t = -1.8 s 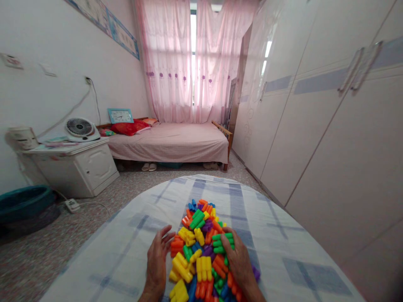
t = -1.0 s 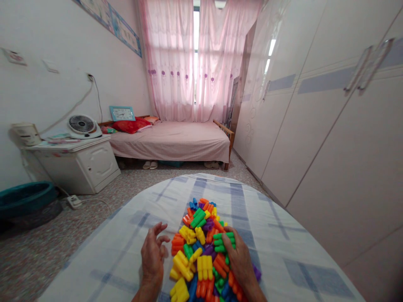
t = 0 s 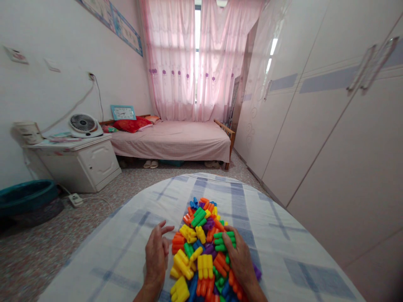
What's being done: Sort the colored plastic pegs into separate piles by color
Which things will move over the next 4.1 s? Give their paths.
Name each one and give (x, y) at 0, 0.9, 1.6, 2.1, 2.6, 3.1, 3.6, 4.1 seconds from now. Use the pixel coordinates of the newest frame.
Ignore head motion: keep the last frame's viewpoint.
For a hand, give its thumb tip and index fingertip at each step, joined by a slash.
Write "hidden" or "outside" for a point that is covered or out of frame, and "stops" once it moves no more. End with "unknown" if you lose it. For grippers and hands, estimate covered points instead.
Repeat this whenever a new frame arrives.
pile of colored plastic pegs: (206, 255) (206, 255) (206, 255) (206, 255) (200, 258) (200, 258) (198, 259) (194, 265)
left hand: (163, 229)/(166, 222) (173, 227)/(169, 221) (174, 227)/(173, 223) (174, 228)/(172, 224) (175, 229)/(177, 220) (173, 228)/(178, 220) stops
right hand: (225, 234)/(223, 230) (225, 233)/(223, 230) (225, 234)/(223, 230) (225, 234)/(223, 229) (216, 240)/(214, 231) (197, 202)/(198, 195) (190, 220)/(191, 216) (193, 250)/(185, 237)

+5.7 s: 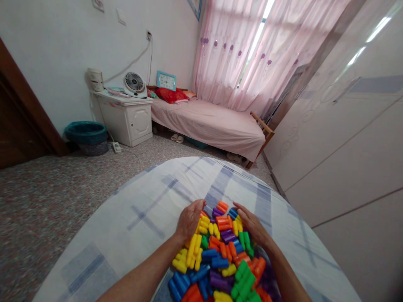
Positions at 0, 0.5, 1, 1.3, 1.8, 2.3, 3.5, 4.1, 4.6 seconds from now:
pile of colored plastic pegs: (220, 253) (217, 261) (222, 269) (226, 275) (233, 285) (224, 281) (222, 284) (227, 291) (224, 256)
left hand: (201, 202)/(208, 203) (202, 203)/(208, 205) (207, 213)/(210, 213) (222, 221)/(222, 230) (226, 267)/(231, 250) (207, 259)/(208, 238) outside (239, 248)/(241, 234) (202, 207)/(206, 202)
right hand: (239, 210)/(234, 204) (230, 250)/(222, 231) (279, 271)/(271, 255) (271, 271)/(264, 252) (282, 282)/(268, 258) (262, 280)/(253, 259) outside (239, 261)/(238, 240) (263, 223)/(259, 214)

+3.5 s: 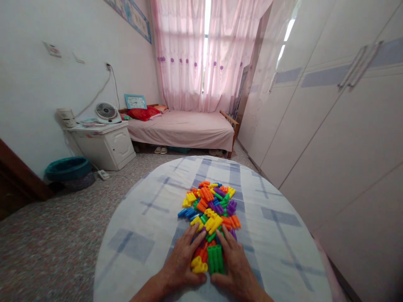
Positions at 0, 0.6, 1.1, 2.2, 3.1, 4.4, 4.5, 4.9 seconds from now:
left hand: (202, 279)/(204, 232) (210, 192)/(212, 186) (191, 186)/(194, 184) (203, 261)/(209, 229) (191, 212)/(191, 200) (205, 247)/(199, 213) (205, 247)/(200, 215) (184, 224)/(185, 214)
right hand: (215, 276)/(217, 233) (212, 197)/(211, 190) (231, 183)/(231, 180) (216, 257)/(213, 224) (225, 210)/(226, 199) (226, 251)/(239, 227) (227, 251)/(239, 228) (233, 256)/(232, 256)

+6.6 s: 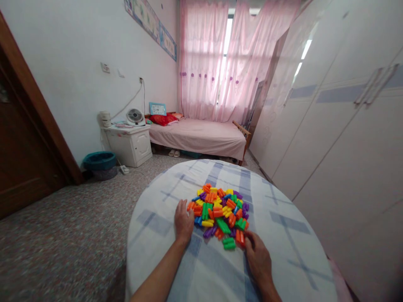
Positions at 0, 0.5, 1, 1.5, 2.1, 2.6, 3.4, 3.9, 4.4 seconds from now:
pile of colored plastic pegs: (218, 214) (218, 214) (218, 214) (218, 214) (218, 214) (218, 214) (221, 212) (221, 207) (220, 204)
left hand: (190, 211)/(189, 202) (196, 212)/(198, 206) (197, 213)/(199, 207) (197, 213)/(199, 207) (197, 213)/(199, 208) (197, 213)/(199, 208) (205, 236)/(208, 212) (216, 213)/(216, 199) (219, 190)/(218, 179)
right hand: (248, 240)/(244, 235) (247, 241)/(244, 235) (248, 241)/(243, 236) (248, 241)/(243, 235) (248, 241)/(244, 235) (247, 241)/(243, 235) (230, 241)/(236, 218) (227, 212)/(230, 204) (232, 189)/(233, 182)

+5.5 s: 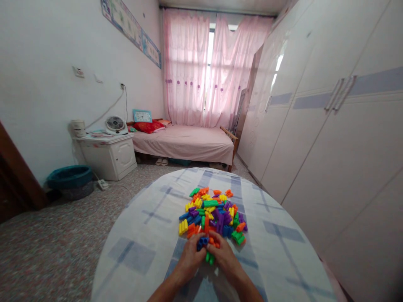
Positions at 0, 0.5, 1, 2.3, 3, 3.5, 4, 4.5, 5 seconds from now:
left hand: (204, 247)/(208, 235) (204, 202)/(204, 193) (190, 208)/(190, 203) (181, 201)/(185, 198) (185, 201)/(190, 199) (194, 205)/(194, 201) (194, 190)/(195, 187) (207, 192)/(209, 194) (188, 213)/(189, 210)
right hand: (208, 244)/(206, 231) (220, 199)/(221, 193) (239, 209)/(239, 206) (194, 195)/(194, 193) (248, 207)/(246, 206) (247, 213)/(245, 211) stops

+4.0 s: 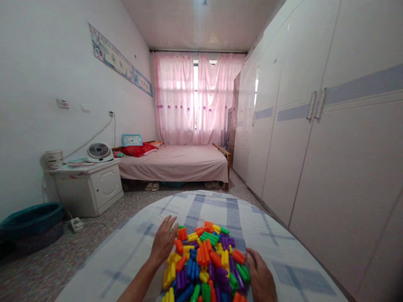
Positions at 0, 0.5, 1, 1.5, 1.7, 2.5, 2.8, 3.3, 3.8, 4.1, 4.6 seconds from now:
pile of colored plastic pegs: (205, 263) (207, 274) stops
yellow plastic peg block: hidden hidden (168, 279) (159, 274) (141, 267) (126, 269) stops
yellow plastic peg block: hidden hidden (175, 260) (175, 260) (175, 260) (175, 260) (175, 260) (173, 261) (149, 256) (144, 263) (144, 263)
left hand: (179, 227)/(180, 221) (195, 227)/(199, 230) (169, 266)/(172, 260) (162, 272)/(162, 257) (151, 267)/(148, 253) (152, 278)/(157, 271) (156, 280)/(161, 266) (178, 268)/(183, 257) (147, 255)/(148, 244) (169, 257)/(172, 244) (183, 263)/(187, 252)

